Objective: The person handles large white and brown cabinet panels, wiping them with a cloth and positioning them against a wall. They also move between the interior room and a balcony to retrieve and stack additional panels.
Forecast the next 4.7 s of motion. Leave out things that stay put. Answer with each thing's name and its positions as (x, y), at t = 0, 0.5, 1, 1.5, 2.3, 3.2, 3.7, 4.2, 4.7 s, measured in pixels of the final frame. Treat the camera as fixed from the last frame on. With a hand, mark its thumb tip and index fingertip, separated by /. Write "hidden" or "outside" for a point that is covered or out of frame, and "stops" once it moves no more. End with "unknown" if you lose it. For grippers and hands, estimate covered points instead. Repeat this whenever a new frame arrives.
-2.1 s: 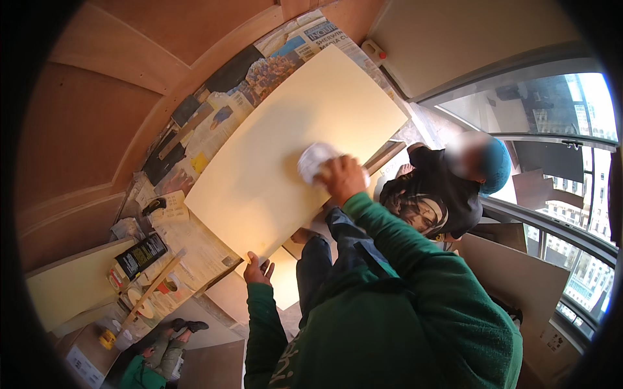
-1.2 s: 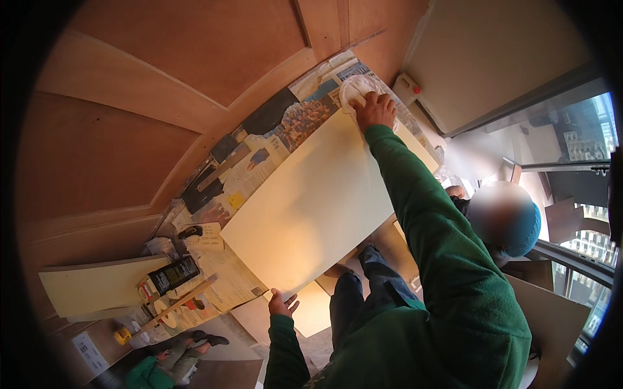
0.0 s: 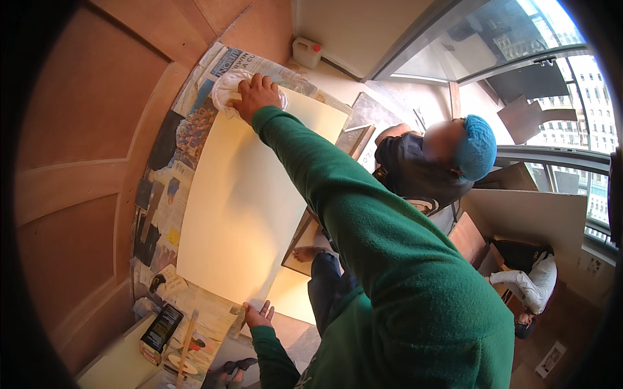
white wiping cloth: (238, 92) (261, 261) (204, 196) (254, 287) (227, 242) (227, 112) (217, 257) (236, 238) (276, 149)
left hand: (244, 304)/(250, 301) (248, 302)/(257, 296) (314, 349)/(313, 347) (313, 339)/(311, 335) (295, 336)/(294, 333) (316, 365)/(313, 362) (288, 366)/(290, 364) (315, 362)/(313, 361) (294, 346)/(293, 345)
right hand: (233, 105)/(247, 91) (263, 275)/(259, 263) (199, 218)/(208, 201) (258, 303)/(250, 291) (233, 256)/(229, 241) (221, 126)/(232, 111) (219, 275)/(218, 259) (237, 256)/(236, 239) (270, 164)/(280, 149)

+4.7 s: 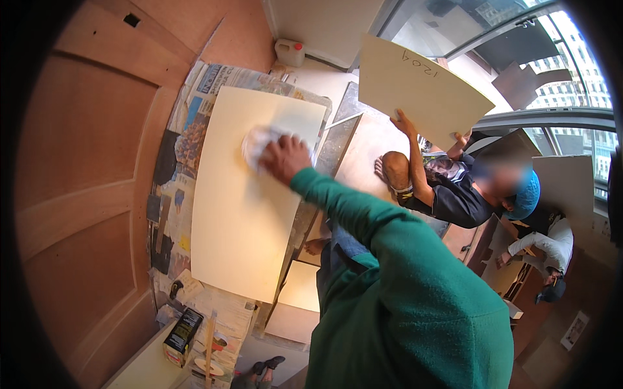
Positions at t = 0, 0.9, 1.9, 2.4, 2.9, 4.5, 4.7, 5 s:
white wiping cloth: (269, 149) (253, 212) (203, 319) (151, 246) stops
long cream cabinet panel: (249, 194) (249, 194) (249, 194) (249, 194) (246, 192) (266, 245) (272, 277) (294, 325)
left hand: (310, 337)/(309, 336) (300, 328)/(300, 328) (372, 342)/(370, 341) (279, 319)/(280, 318) (243, 295)/(254, 291) (274, 346)/(275, 342) (281, 361)/(282, 357) (318, 387)/(318, 384)
right hand: (263, 163)/(271, 148) (259, 225)/(256, 208) (214, 327)/(204, 314) (246, 146)/(256, 131) (293, 107)/(311, 94) (312, 135)/(319, 147) (330, 171)/(329, 187) (317, 227)/(313, 233)

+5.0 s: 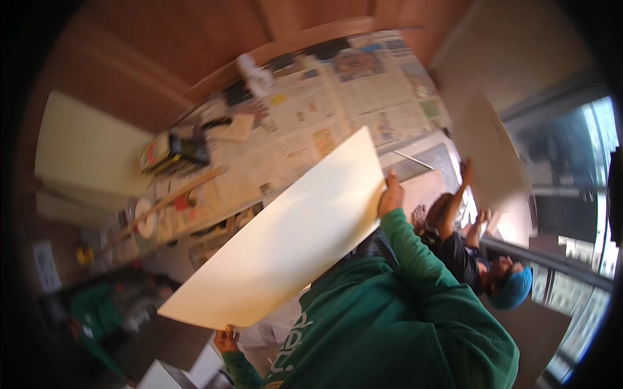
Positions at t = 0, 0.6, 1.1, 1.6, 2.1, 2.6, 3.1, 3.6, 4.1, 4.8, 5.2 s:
long cream cabinet panel: (287, 238) (334, 302) (322, 289) (298, 280) (285, 281) (290, 262) (285, 254) (286, 251) (285, 245) stops
left hand: (227, 326)/(228, 324) (319, 360)/(324, 369) (291, 350)/(296, 352) (278, 330)/(280, 330) (259, 316)/(261, 317) (268, 302)/(270, 303) (255, 284)/(256, 285) (253, 288)/(253, 289) (303, 331)/(304, 332) (250, 300)/(250, 298) (242, 294)/(241, 290)
right hand: (391, 173)/(378, 180) (372, 217)/(389, 216) (367, 203)/(377, 197) (335, 220)/(352, 220) (343, 247)/(349, 247) (346, 225)/(350, 225) (345, 231)/(350, 230) (350, 230)/(357, 232) (320, 290)/(323, 289) (353, 330)/(357, 332) (339, 335)/(339, 338)

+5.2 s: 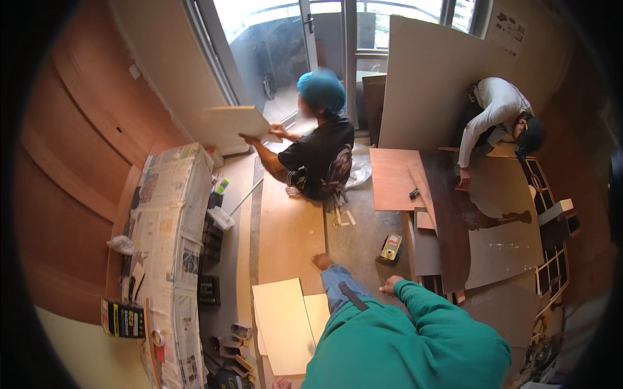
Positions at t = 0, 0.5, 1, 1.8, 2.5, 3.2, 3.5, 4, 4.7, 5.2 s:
left hand: (288, 377)/(285, 375) (307, 373)/(304, 371) (321, 373)/(316, 372) (315, 346)/(309, 346) (314, 334)/(313, 336) (312, 251)/(308, 253) (302, 248)/(297, 254) (276, 227)/(272, 232) (290, 234)/(289, 239) (310, 228)/(309, 235)
right hand: (379, 290)/(388, 292) (416, 301)/(423, 301) (403, 261)/(407, 264) (430, 272)/(431, 277) (425, 275)/(427, 280) (425, 237)/(424, 243) (424, 249)/(423, 255) (401, 204)/(401, 211) (393, 190)/(396, 195) (402, 160)/(404, 164)

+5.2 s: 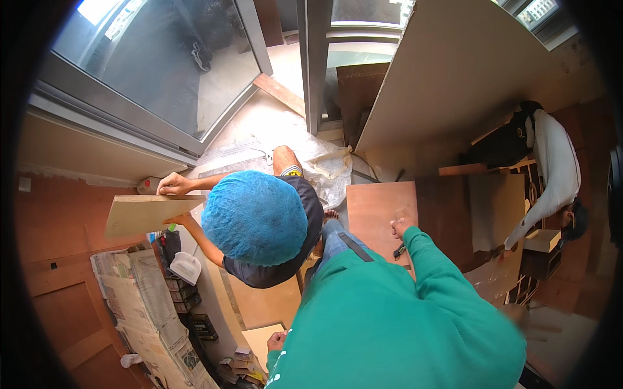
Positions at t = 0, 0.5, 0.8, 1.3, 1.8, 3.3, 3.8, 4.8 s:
left hand: (286, 331)/(286, 335) (301, 313)/(304, 316) (318, 302)/(322, 304) (374, 265)/(374, 266) (331, 171)/(334, 175) (198, 104)/(194, 108) (217, 93)/(213, 97) (281, 23)/(280, 24)
right hand: (390, 223)/(392, 228) (382, 163)/(387, 166) (346, 24)/(358, 20) outside outside unknown

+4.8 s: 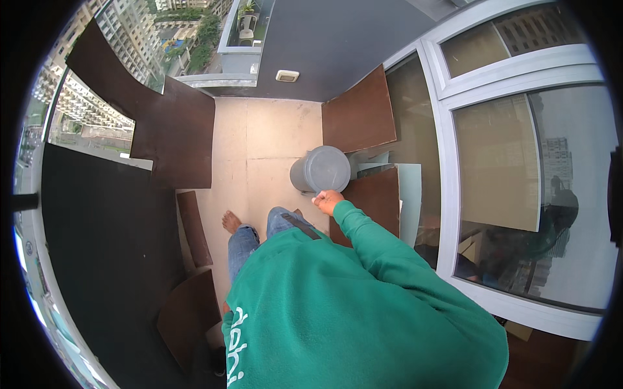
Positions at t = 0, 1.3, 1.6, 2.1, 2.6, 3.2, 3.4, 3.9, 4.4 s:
brown laminate sheet with chipped edges: (358, 117) (358, 117) (358, 117) (357, 124) (368, 120) (413, 131) (399, 161) (381, 270) (354, 262)
left hand: (234, 299)/(233, 298) (360, 81)/(359, 83) (380, 91)/(393, 96) (373, 94)/(378, 98) (384, 77)/(385, 81) (448, 64)/(450, 72) (446, 84)/(448, 97) (419, 225)/(424, 229) (380, 238)/(384, 242)
right hand: (312, 202)/(318, 203) (315, 219)/(308, 225) (263, 210)/(254, 215) (188, 154)/(178, 149) (209, 225)/(202, 220) (161, 311)/(153, 313) (159, 331)/(151, 337) (169, 338)/(158, 340) (169, 330)/(164, 327)

